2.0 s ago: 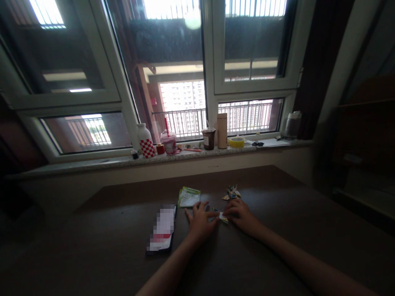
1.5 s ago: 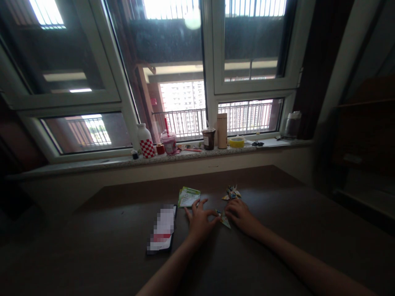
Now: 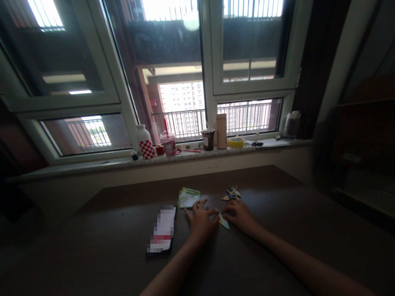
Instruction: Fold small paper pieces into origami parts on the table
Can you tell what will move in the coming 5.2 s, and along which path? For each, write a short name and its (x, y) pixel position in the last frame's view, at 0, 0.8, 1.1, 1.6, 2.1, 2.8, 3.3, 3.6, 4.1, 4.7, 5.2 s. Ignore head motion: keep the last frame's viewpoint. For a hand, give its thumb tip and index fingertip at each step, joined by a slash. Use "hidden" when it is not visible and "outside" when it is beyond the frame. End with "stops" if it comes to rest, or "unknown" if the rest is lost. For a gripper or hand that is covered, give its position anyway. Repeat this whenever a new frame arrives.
right hand: (223, 214)/(222, 213) (221, 214)/(222, 213) (221, 215)/(222, 213) (224, 214)/(221, 213) (224, 217)/(222, 218) (225, 219)/(221, 218) (224, 224)/(222, 223) (223, 222)/(221, 222) (223, 218)/(222, 220) (224, 219)/(225, 219) (223, 218)/(225, 219)

